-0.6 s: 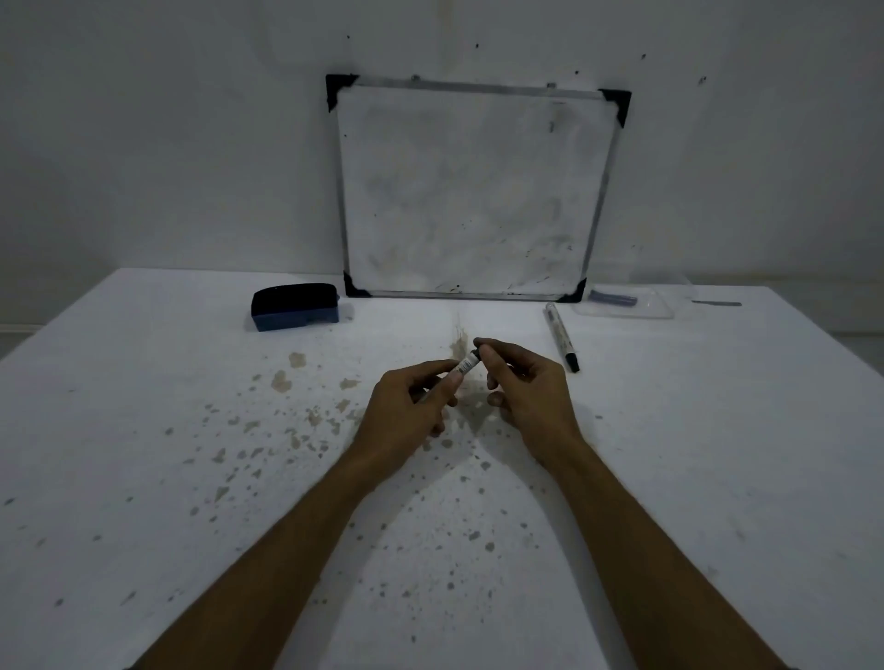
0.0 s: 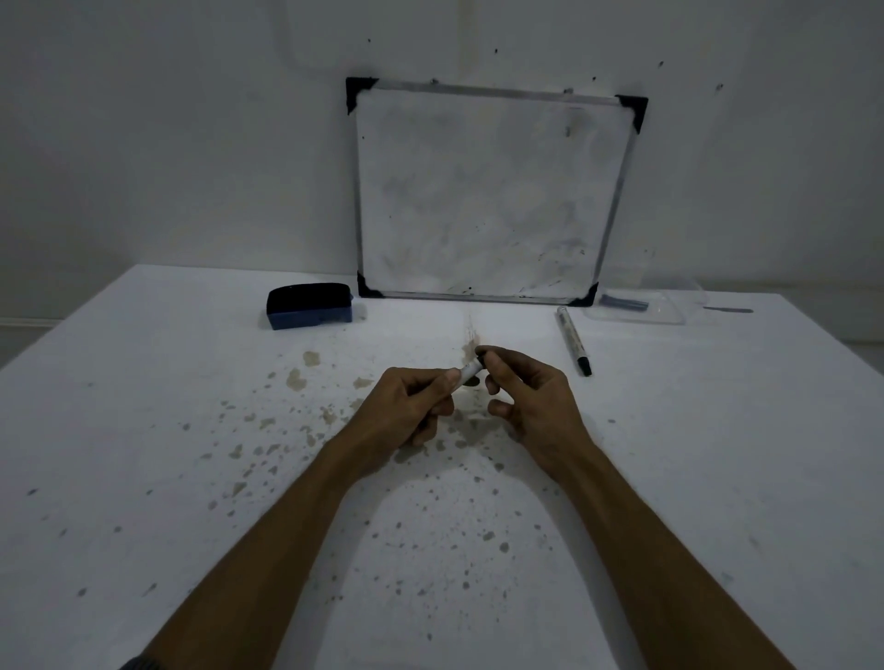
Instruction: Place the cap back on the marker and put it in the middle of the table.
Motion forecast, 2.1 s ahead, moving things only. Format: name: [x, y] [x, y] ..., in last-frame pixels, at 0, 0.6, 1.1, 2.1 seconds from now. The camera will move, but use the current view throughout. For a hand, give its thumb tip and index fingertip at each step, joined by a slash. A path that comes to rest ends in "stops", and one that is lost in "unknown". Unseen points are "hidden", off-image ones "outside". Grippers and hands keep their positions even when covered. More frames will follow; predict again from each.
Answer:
white marker with black cap: [460, 377] [470, 365] [589, 330] [600, 340]
left hand: [452, 371]/[471, 383] [454, 331]/[474, 342] [565, 352]/[548, 346] [546, 391]/[533, 363]
right hand: [490, 361]/[476, 351] [495, 362]/[501, 360] [602, 363]/[603, 365] [611, 329]/[607, 339]

